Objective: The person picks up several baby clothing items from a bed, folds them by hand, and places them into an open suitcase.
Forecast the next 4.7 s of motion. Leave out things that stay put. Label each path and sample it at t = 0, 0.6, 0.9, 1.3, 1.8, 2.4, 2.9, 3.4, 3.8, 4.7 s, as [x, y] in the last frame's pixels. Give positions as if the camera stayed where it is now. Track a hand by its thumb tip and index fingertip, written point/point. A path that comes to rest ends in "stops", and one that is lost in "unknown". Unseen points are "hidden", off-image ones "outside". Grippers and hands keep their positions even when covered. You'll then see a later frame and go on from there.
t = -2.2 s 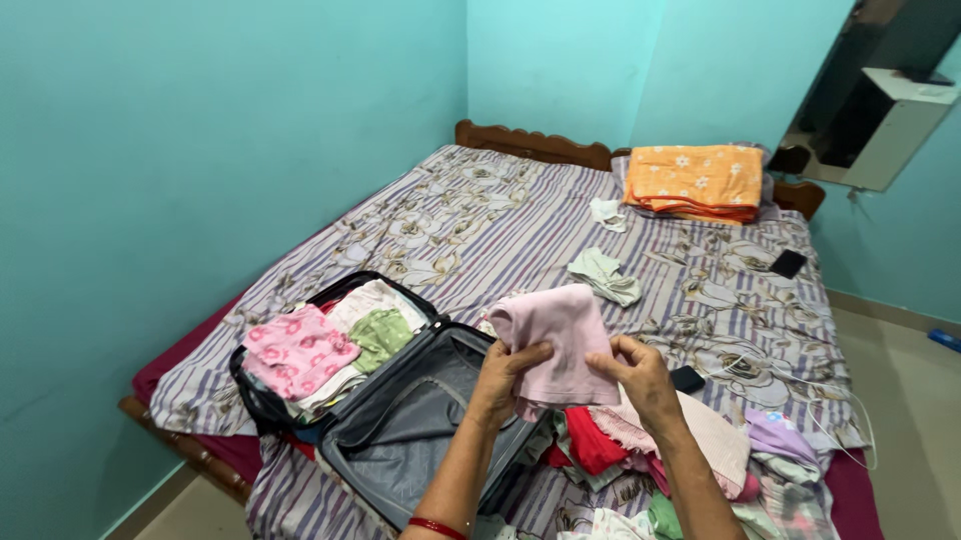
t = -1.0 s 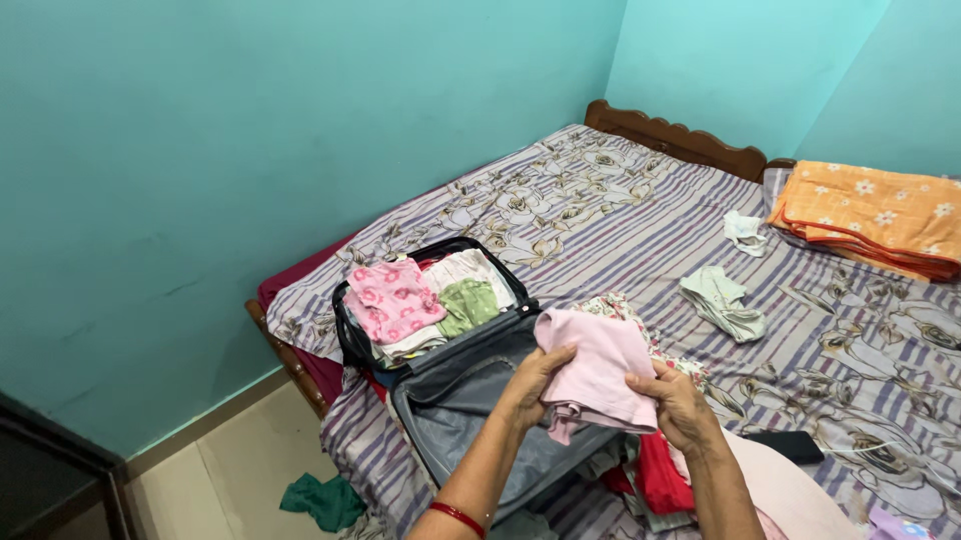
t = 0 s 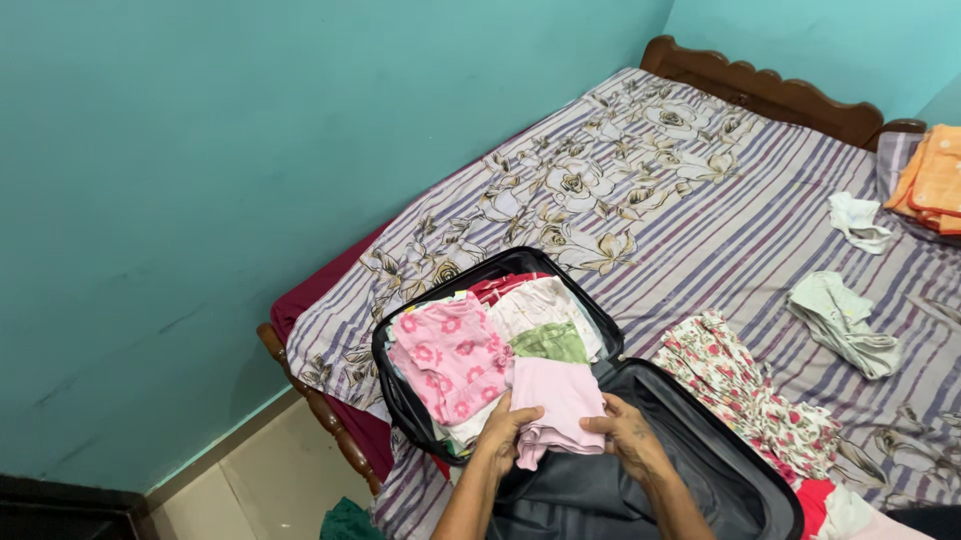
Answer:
light pink baby garment: [557, 405] [560, 334] [560, 336] [559, 331] [556, 333] [559, 333] [542, 352] stops
left hand: [541, 410]/[534, 388] [557, 369]/[516, 332] [533, 369]/[514, 323] [523, 376]/[490, 332] [525, 375]/[491, 333] [524, 376]/[491, 335] [527, 402]/[501, 364] [594, 451]/[601, 415] [705, 538]/[721, 496] outside
right hand: [583, 422]/[584, 397] [572, 367]/[567, 324] [557, 385]/[539, 343] [539, 394]/[533, 340] [542, 398]/[532, 343] [542, 397]/[533, 343] [541, 405]/[540, 368] [602, 455]/[612, 416] outside/[737, 504] outside

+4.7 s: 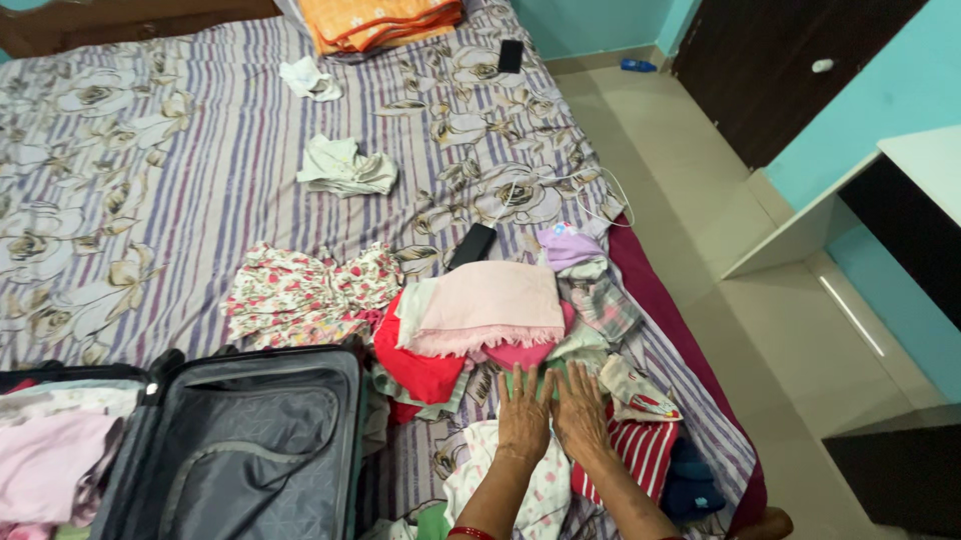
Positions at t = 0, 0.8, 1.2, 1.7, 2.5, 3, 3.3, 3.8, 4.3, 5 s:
cream baby shirt with red print: [637, 393] [639, 392] [613, 373] [518, 320] [376, 296] [275, 412] [299, 421] [359, 349] [457, 305] [483, 316]
left hand: [546, 407]/[549, 369] [579, 420]/[583, 388] [575, 401]/[583, 349] [538, 266]/[536, 246] [229, 245]/[222, 251] [332, 255]/[328, 234] [324, 347]/[292, 220] [370, 324]/[348, 241] [382, 305]/[394, 321] [405, 287]/[413, 290]
right hand: [551, 398]/[560, 368] [601, 392]/[597, 377] [602, 343]/[598, 339] [564, 249]/[563, 241] [547, 176]/[518, 184] [330, 314]/[313, 224] [337, 241]/[326, 246] [357, 195]/[339, 191] [437, 148]/[422, 138] [558, 160]/[549, 156]

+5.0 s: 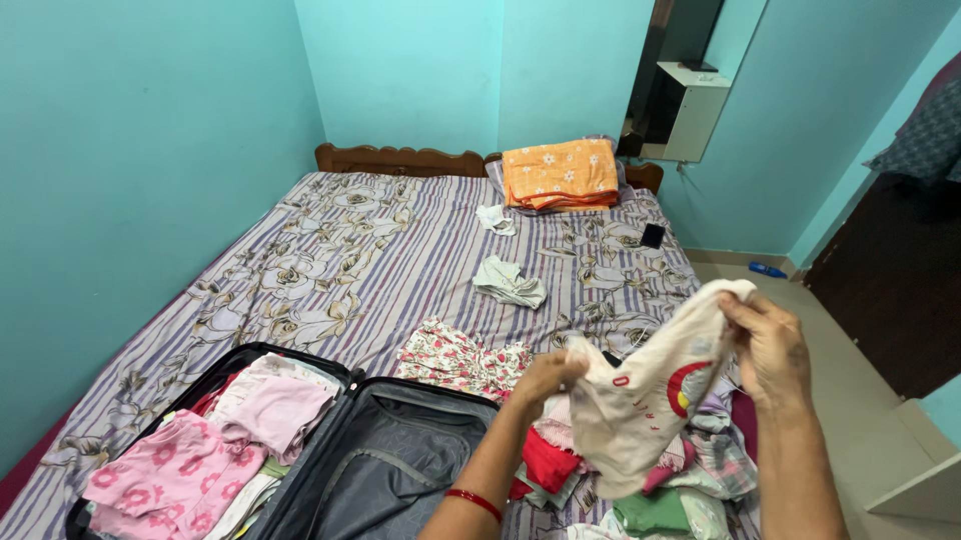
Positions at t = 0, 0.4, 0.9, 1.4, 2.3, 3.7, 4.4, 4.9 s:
cream baby shirt with red print: [649, 393] [553, 396] [577, 402] [625, 375] [598, 363] [572, 374] [593, 366] [601, 365]
left hand: [587, 363]/[588, 369] [599, 342]/[606, 339] [597, 340]/[598, 326] [574, 394]/[586, 357] [559, 300]/[569, 280] [606, 287]/[594, 293] [573, 344]/[556, 286] [584, 338]/[596, 344]
right hand: [728, 300]/[721, 296] [631, 364]/[640, 311] [619, 323]/[611, 335] [687, 294]/[678, 299] [679, 339]/[679, 325] [613, 293]/[601, 302] [630, 292]/[628, 278] [663, 283]/[650, 276]

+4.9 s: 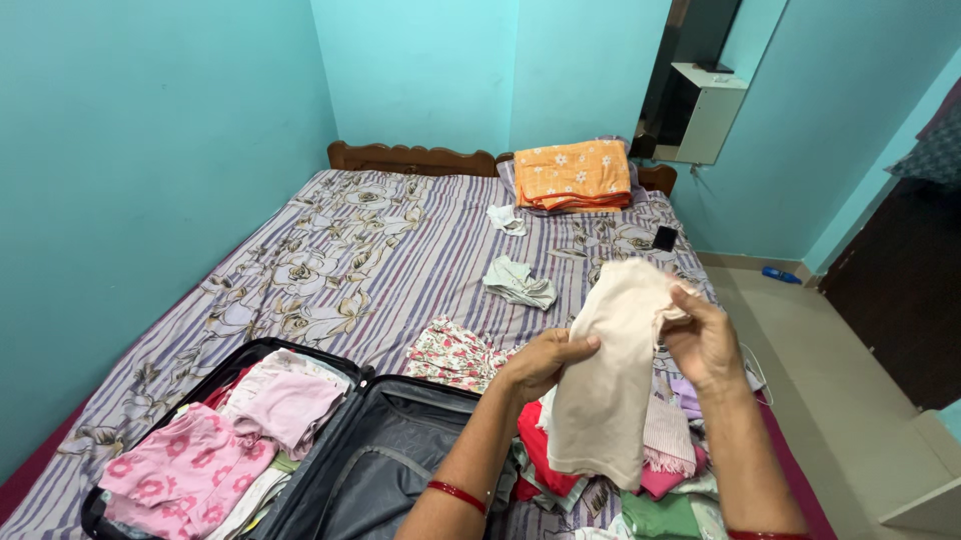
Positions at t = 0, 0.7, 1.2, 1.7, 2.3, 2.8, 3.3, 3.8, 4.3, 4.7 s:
cream baby shirt with red print: [613, 369] [592, 383] [582, 397] [623, 347] [600, 363] [590, 349] [584, 357] [573, 355] [553, 359] [501, 372]
left hand: [595, 341]/[607, 347] [582, 338]/[593, 330] [567, 355]/[575, 345] [561, 329]/[569, 334] [571, 328]/[590, 329] [576, 335]/[583, 323] [560, 334]/[565, 320] [559, 381]/[528, 332] [536, 392]/[496, 344] [483, 402]/[450, 359]
right hand: [676, 287]/[663, 279] [642, 341]/[602, 338] [614, 355]/[599, 346] [638, 340]/[628, 336] [640, 331]/[633, 328] [596, 363]/[610, 312] [612, 352]/[596, 337] [596, 382]/[583, 339] [580, 381]/[566, 347] [529, 385]/[517, 359]

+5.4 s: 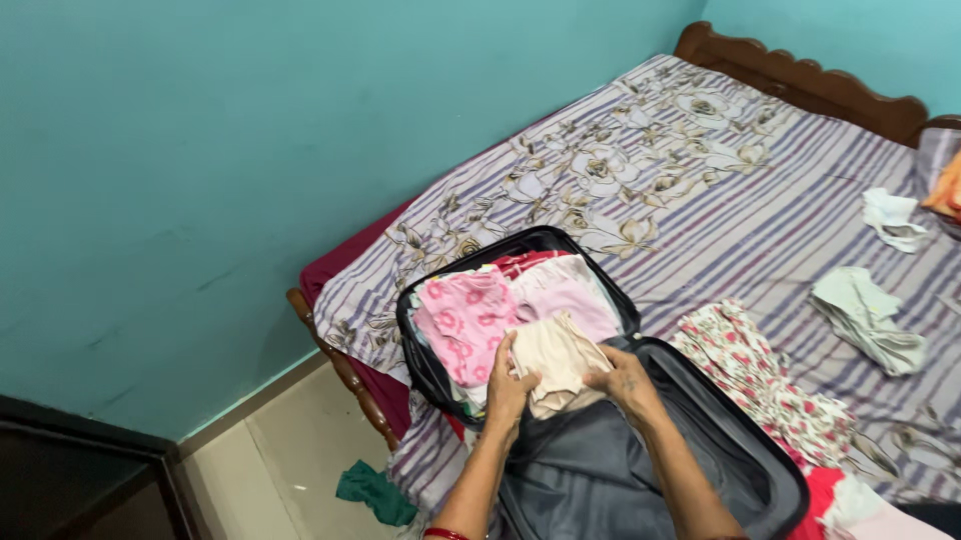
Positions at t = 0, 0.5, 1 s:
cream baby shirt with red print: [557, 361] [503, 339] [506, 348]
left hand: [540, 376]/[513, 331] [503, 369]/[480, 324] [507, 374]/[491, 329]
right hand: [583, 378]/[579, 354] [530, 366]/[520, 330] [517, 383]/[505, 348]

